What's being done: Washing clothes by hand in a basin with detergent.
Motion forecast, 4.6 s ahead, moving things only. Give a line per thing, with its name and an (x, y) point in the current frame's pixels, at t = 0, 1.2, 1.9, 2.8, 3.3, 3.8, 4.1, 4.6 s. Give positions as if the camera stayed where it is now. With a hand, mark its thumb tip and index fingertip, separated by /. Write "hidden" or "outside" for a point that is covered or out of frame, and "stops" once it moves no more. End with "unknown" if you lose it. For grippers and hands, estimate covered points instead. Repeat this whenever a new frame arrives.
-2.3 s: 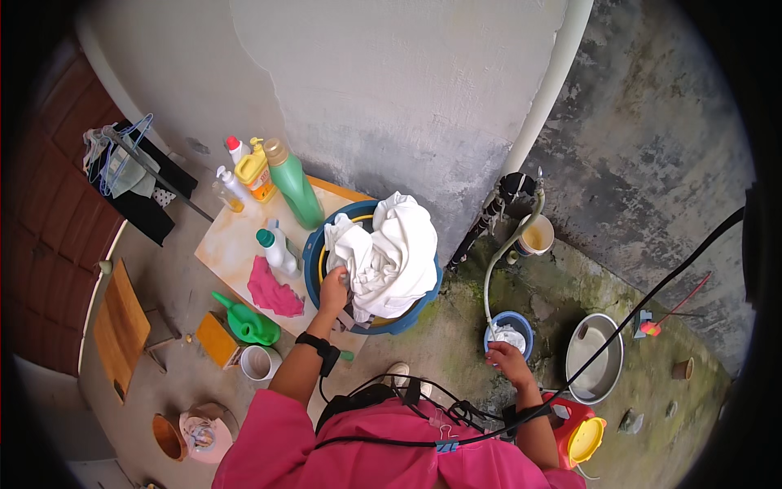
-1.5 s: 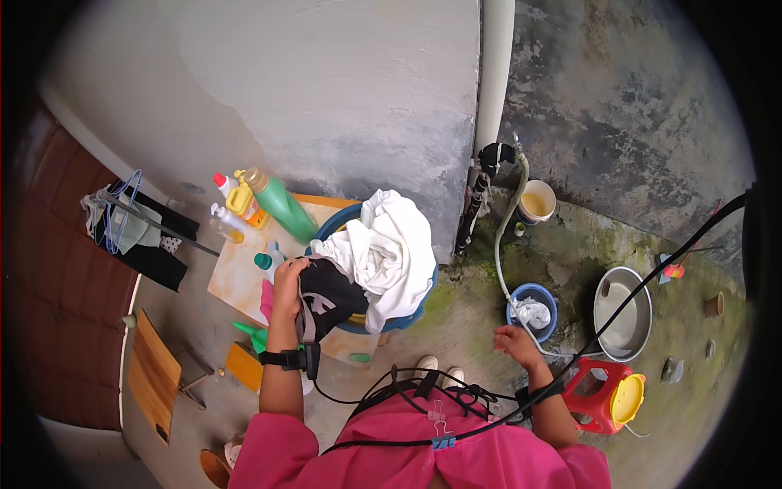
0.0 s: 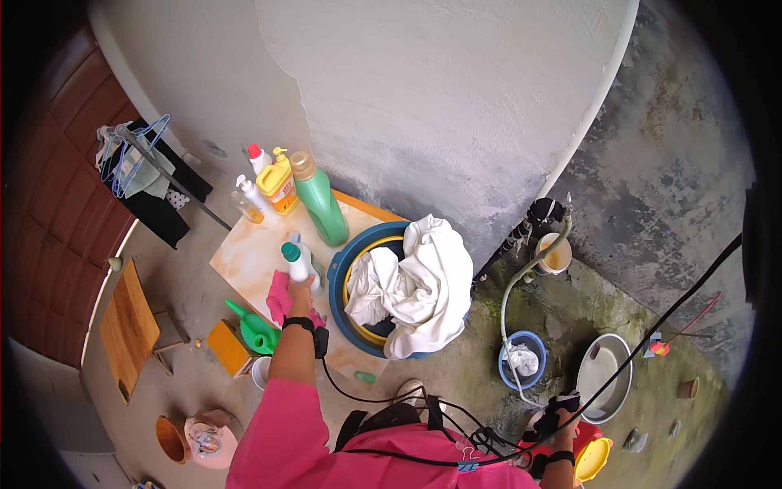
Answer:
black garment with grey straps: (550, 422) outside (584, 464) (571, 461) (596, 464) stops
white detergent bottle: (302, 265) (644, 402) (619, 418) (584, 429) (599, 443) (589, 481) (572, 485) (570, 484)
teal bottle cap: (290, 251) (658, 364) (621, 405) (582, 424) (602, 439) (588, 482) (573, 484) (586, 488)
left hand: (313, 271)/(298, 268) (630, 398)/(631, 392) (610, 425)/(612, 415) (580, 439)/(583, 431) (590, 456)/(593, 451) (607, 468)/(611, 467) (593, 482)/(601, 485) (584, 488)/outside
right hand: (558, 407)/(570, 394) outside (572, 463)/(583, 463) (559, 448)/(569, 446) (592, 460)/(590, 455) (586, 481)/(582, 484) (569, 484)/(570, 485) (567, 482)/(570, 481)

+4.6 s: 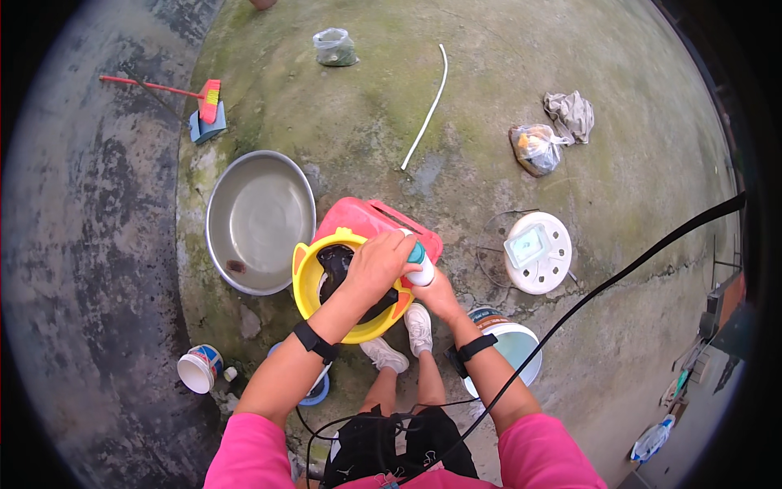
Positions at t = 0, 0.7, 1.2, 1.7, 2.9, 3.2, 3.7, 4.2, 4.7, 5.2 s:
black garment with grey straps: (345, 275) (345, 275) (345, 275) (345, 275) (359, 287) (359, 286) (362, 299) (340, 299) (331, 285) (334, 311)
white detergent bottle: (417, 263) (412, 262) (411, 261) (412, 266) (427, 269) (432, 267) (428, 261) (430, 263) (437, 274) (430, 277)
teal bottle cap: (414, 253) (401, 260) (401, 250) (335, 218) (341, 231) stops
left hand: (413, 269)/(412, 246) (408, 265)/(392, 254) (403, 259)/(392, 238) (332, 221)/(334, 204) (387, 300)/(373, 276) (381, 296)/(371, 272) (350, 313)/(334, 301) (316, 290)/(323, 279) (340, 293)/(339, 283) (354, 277)/(344, 271)
right hand: (413, 285)/(410, 266) (411, 289)/(410, 270) (407, 286)/(409, 267) (412, 293)/(418, 274) (417, 300)/(419, 283) (423, 300)/(424, 285) (415, 291)/(424, 273) (419, 290)/(428, 277) (425, 303)/(434, 290) (419, 305)/(429, 293)

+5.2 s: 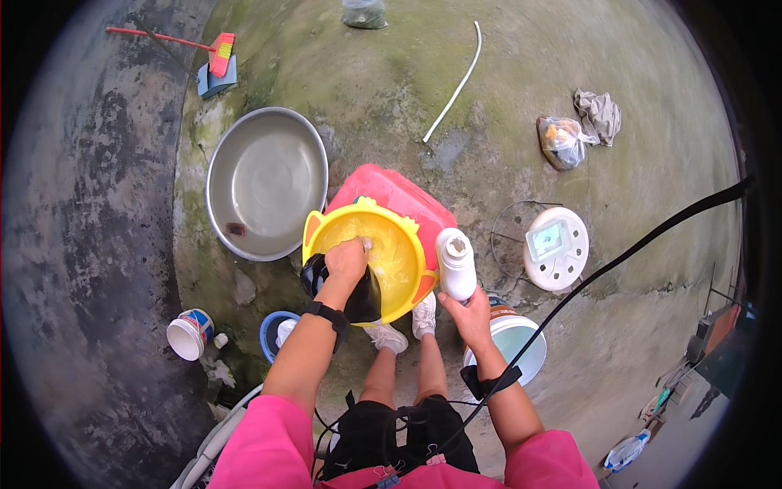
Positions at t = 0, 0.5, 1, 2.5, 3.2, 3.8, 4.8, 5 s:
black garment with grey straps: (343, 287) (356, 281) (357, 274) (348, 267) stops
white detergent bottle: (456, 263) (456, 263) (459, 266) (453, 282) (455, 292) (469, 291) (435, 242) (497, 200)
left hand: (367, 252)/(356, 244) (348, 288)/(340, 271) (393, 264)/(378, 236) (341, 233)/(385, 215) (344, 236)/(389, 220) (391, 284)/(407, 254) (375, 279)/(392, 251) (364, 290)/(383, 250)
right hand: (442, 292)/(451, 280) (443, 291)/(452, 276) (445, 294)/(453, 280) (412, 332)/(445, 317) (426, 343)/(454, 324) (451, 345)/(487, 310) (519, 327)/(477, 156) (583, 256)/(529, 133)

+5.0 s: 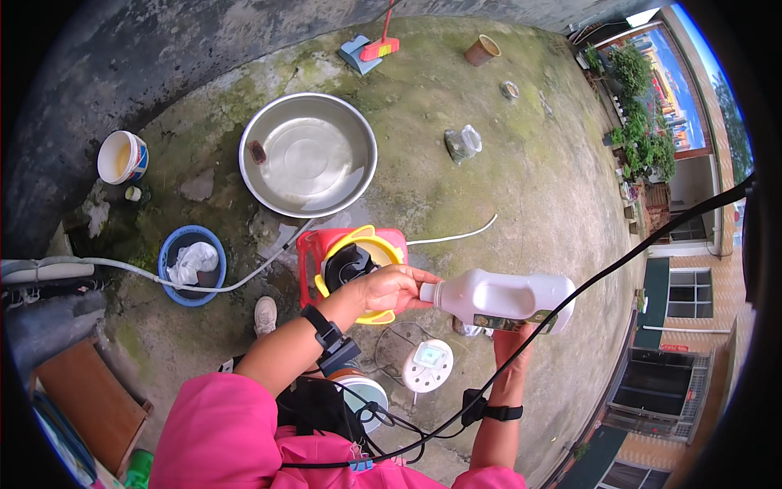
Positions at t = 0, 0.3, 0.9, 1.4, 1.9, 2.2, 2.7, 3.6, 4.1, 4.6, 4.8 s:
white detergent bottle: (503, 301) (509, 303) (503, 303) (496, 308) (461, 305) (455, 328) (420, 354) (423, 392) (437, 385) stops
left hand: (424, 292)/(443, 285) (426, 287)/(447, 284) (424, 284)/(444, 282) (424, 293)/(440, 286) (400, 283)/(412, 279) (402, 298)/(413, 294) (396, 295)/(401, 291) (348, 256)/(349, 270) (321, 250)/(327, 260) (312, 266)/(319, 274) (320, 268)/(328, 276)
right hand: (525, 323)/(520, 293) (526, 324)/(523, 297) (519, 324)/(514, 302) (512, 329)/(508, 306) (465, 328)/(503, 318) (445, 334)/(456, 317) (403, 369)/(409, 364) (407, 385)/(411, 390) (385, 339)/(384, 335) (326, 284)/(345, 272) (334, 291)/(348, 275)

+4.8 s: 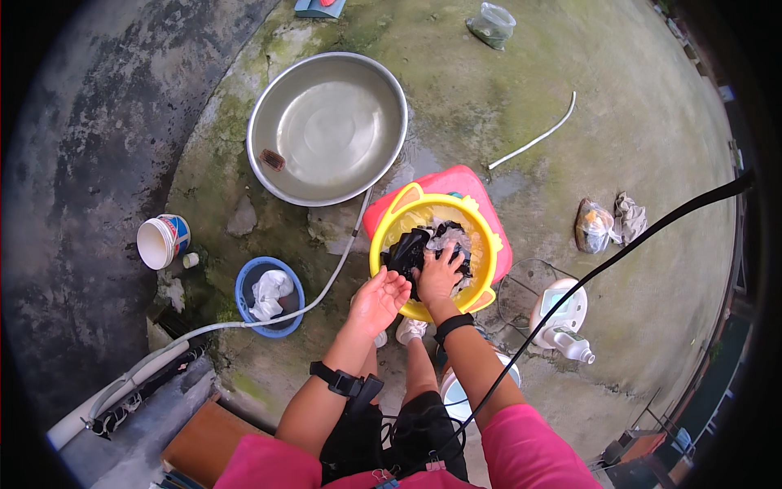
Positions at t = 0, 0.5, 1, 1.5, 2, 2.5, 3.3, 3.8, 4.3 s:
black garment with grey straps: (425, 254) (441, 274) (423, 269) (434, 266) (434, 270) (442, 267) (434, 299) (441, 291) (438, 274)
left hand: (379, 265)/(392, 272) (404, 254)/(418, 254) (466, 277)/(462, 253) (476, 293)/(463, 264) (429, 243)/(418, 228) (448, 261)/(445, 239) (435, 243)/(446, 240) (420, 243)/(426, 234) (420, 238)/(438, 236)
right hand: (420, 272)/(430, 246) (464, 275)/(466, 257) (474, 260)/(455, 249) (473, 261)/(458, 264) (465, 262)/(462, 251) (458, 259)/(454, 244) (458, 257)/(444, 258) (466, 282)/(461, 273) (422, 267)/(449, 238)

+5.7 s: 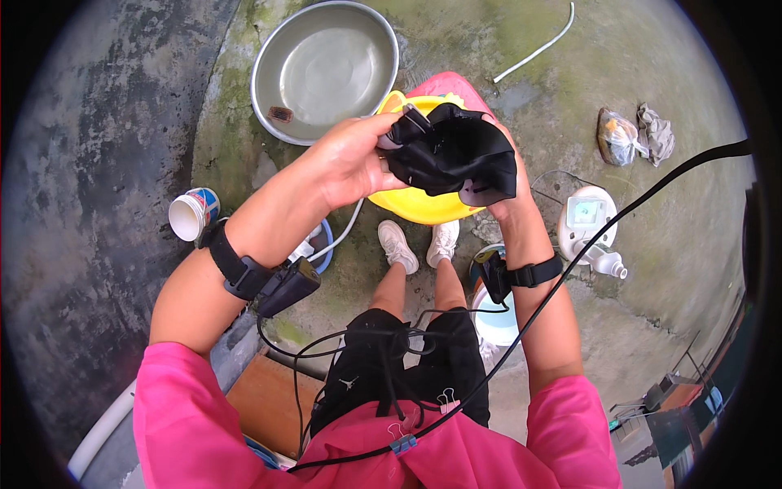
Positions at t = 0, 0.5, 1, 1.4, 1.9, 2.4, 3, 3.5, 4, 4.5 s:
black garment with grey straps: (448, 153) (447, 91) (452, 194) (418, 188) (427, 180) (439, 187) (427, 181) (405, 170) (412, 166) (422, 181)
left hand: (405, 112)/(427, 121) (456, 44)/(446, 46) (421, 161)/(433, 162) (412, 173)/(427, 164) (406, 164)/(420, 156) (426, 168)/(425, 151) (386, 144)/(408, 142) (403, 154)/(411, 147) (404, 148)/(419, 153) (393, 147)/(396, 144)
right hand: (482, 114)/(456, 114) (477, 96)/(459, 84) (460, 183)/(462, 163) (417, 177)/(431, 147) (419, 157)/(433, 156) (447, 146)/(445, 154) (459, 177)/(460, 157) (403, 192)/(407, 175) (405, 165)/(414, 180) (427, 178)/(444, 156)

